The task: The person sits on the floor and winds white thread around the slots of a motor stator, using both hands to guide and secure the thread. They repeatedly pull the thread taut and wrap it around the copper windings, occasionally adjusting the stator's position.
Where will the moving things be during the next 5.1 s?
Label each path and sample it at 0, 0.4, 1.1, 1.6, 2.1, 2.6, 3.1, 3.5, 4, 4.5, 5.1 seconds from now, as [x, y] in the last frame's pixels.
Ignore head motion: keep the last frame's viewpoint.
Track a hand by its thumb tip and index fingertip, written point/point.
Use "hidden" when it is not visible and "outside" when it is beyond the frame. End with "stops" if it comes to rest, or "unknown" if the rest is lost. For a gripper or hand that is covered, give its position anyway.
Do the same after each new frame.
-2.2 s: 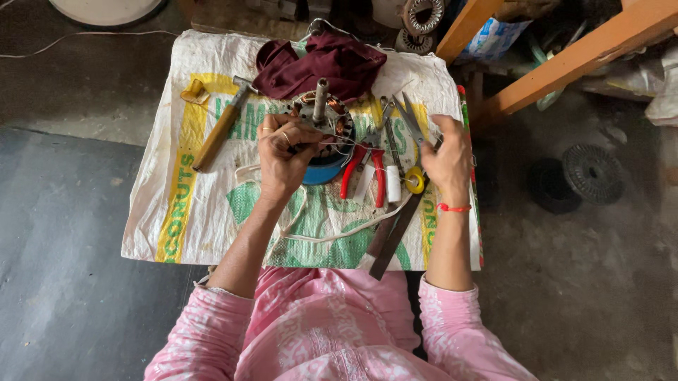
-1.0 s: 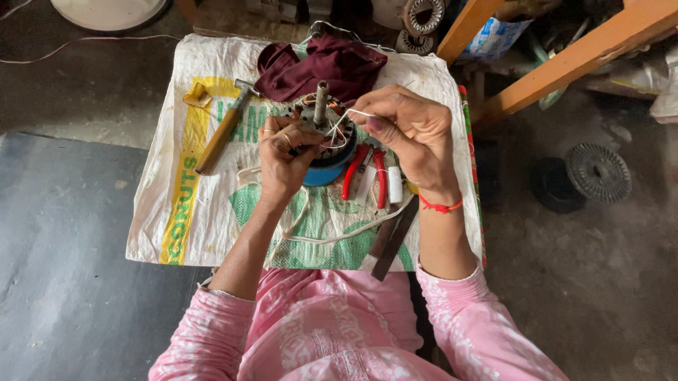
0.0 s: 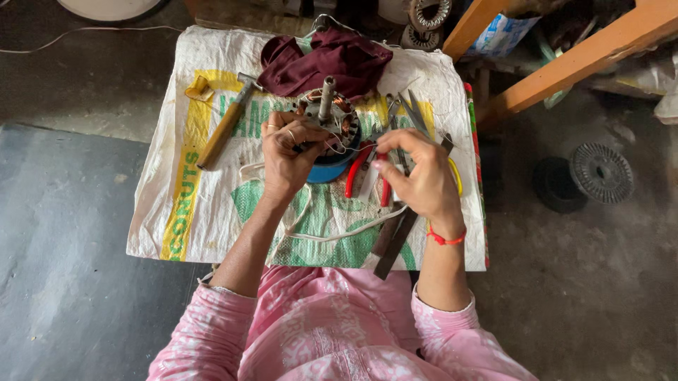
white thread: [352, 148] [341, 150] [335, 135] [331, 136] [329, 135] [337, 137] [338, 141] [341, 148] [339, 143] [349, 149] [342, 143]
right hand: [375, 165]/[385, 148] [342, 155]/[352, 145] [345, 130]/[353, 132] [340, 122]/[344, 128] [337, 112]/[345, 118] [349, 108]/[356, 116] [352, 125]/[355, 133] [351, 153]/[357, 159] [352, 142]/[353, 145] [340, 159]/[358, 151] [353, 150]/[360, 154]

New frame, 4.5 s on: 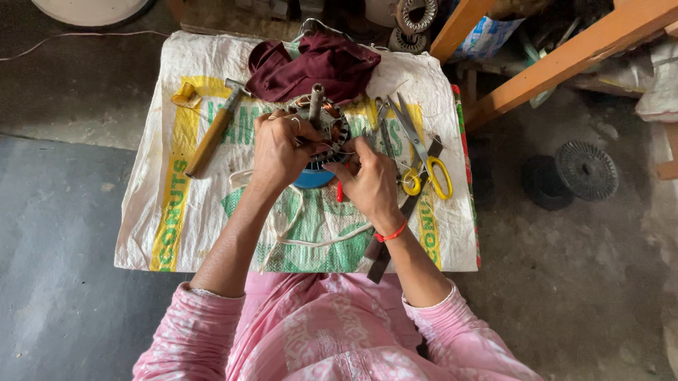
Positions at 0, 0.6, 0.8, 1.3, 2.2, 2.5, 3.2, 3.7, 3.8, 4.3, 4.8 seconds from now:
white thread: [337, 153] [330, 148] [330, 152] [313, 141] [327, 143] [326, 143] [340, 176] [346, 172] [345, 170] [347, 173] [344, 156]
right hand: [328, 163]/[346, 155] [341, 154]/[348, 158] [339, 159]/[340, 167] [317, 113]/[313, 131] [344, 114]/[338, 132] [336, 113]/[331, 131] [324, 262]/[335, 240] [418, 103]/[422, 99] [412, 102]/[418, 99] [406, 96]/[410, 99] [368, 157]/[370, 153]

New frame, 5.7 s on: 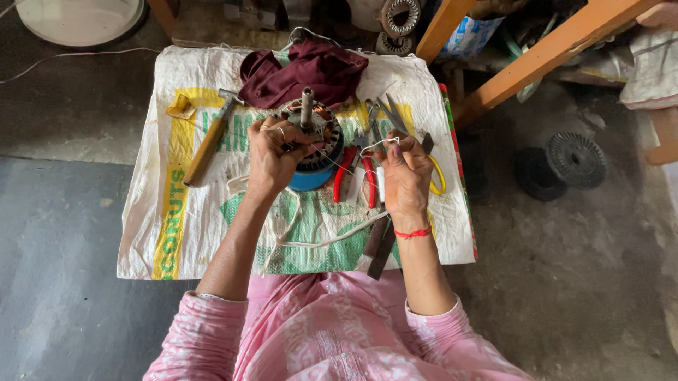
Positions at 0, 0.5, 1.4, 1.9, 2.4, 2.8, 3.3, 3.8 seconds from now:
white thread: [344, 166] [343, 167] [337, 161] [337, 164] [336, 162] [336, 165] [335, 164] [327, 158]
right hand: [393, 147]/[397, 148] [384, 147]/[388, 154] [358, 165]/[362, 158] [356, 159]/[360, 154] [352, 159]/[356, 155] [351, 159]/[356, 157] [347, 164]/[349, 159] [331, 161]/[335, 159]

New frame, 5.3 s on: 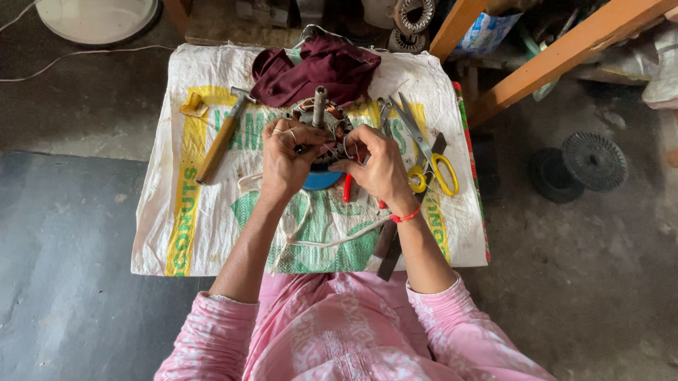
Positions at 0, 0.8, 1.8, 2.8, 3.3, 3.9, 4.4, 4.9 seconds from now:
white thread: [345, 146] [333, 150] [444, 149] [342, 159] [329, 144] [332, 137] [332, 141] [335, 147]
right hand: [333, 163]/[350, 145] [326, 124]/[333, 126] [641, 157]/[637, 153] [357, 150]/[358, 147] [334, 152]/[334, 142] [330, 153]/[336, 141] [338, 147]/[340, 142] [345, 155]/[345, 151]

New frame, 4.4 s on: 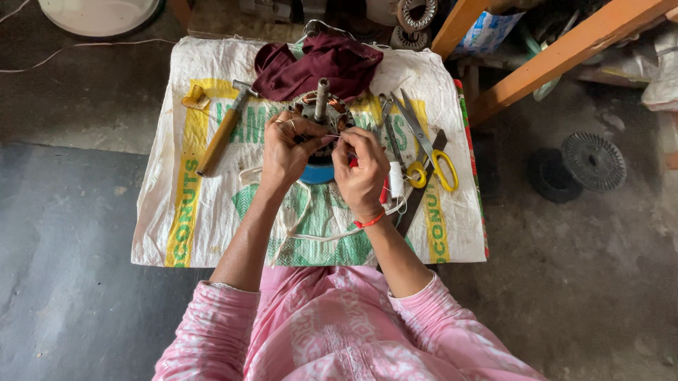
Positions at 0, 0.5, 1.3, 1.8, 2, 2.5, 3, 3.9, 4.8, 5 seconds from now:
white thread: [335, 135] [338, 142] [341, 152] [340, 154] [344, 158] [344, 149] [340, 135] [371, 150] [356, 150] [346, 148]
right hand: [341, 141]/[343, 137] [348, 150]/[348, 146] [355, 162]/[354, 154] [345, 169]/[347, 169] [344, 184]/[345, 176] [338, 160]/[337, 158] [356, 137]/[338, 149] [432, 121]/[419, 137] [354, 168]/[366, 170] [343, 165]/[347, 170]

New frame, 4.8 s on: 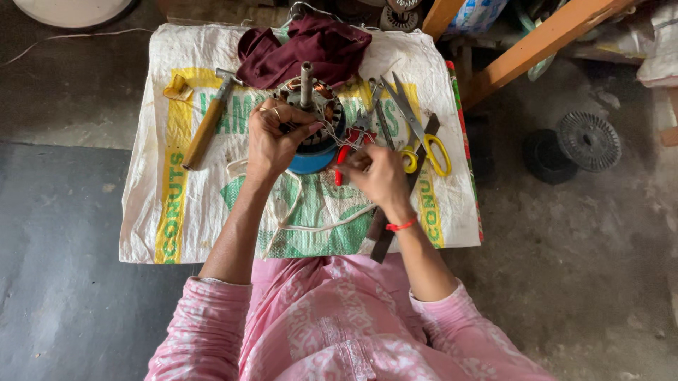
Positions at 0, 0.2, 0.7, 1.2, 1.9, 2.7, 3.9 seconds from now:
white thread: [344, 139] [334, 137] [435, 164] [355, 154] [357, 163] [361, 151] [349, 145]
right hand: [344, 158]/[356, 160] [332, 155]/[336, 160] [589, 254]/[572, 249] [351, 220]/[370, 219] [410, 164]/[413, 150] [403, 162]/[407, 157] [376, 148]/[384, 144]

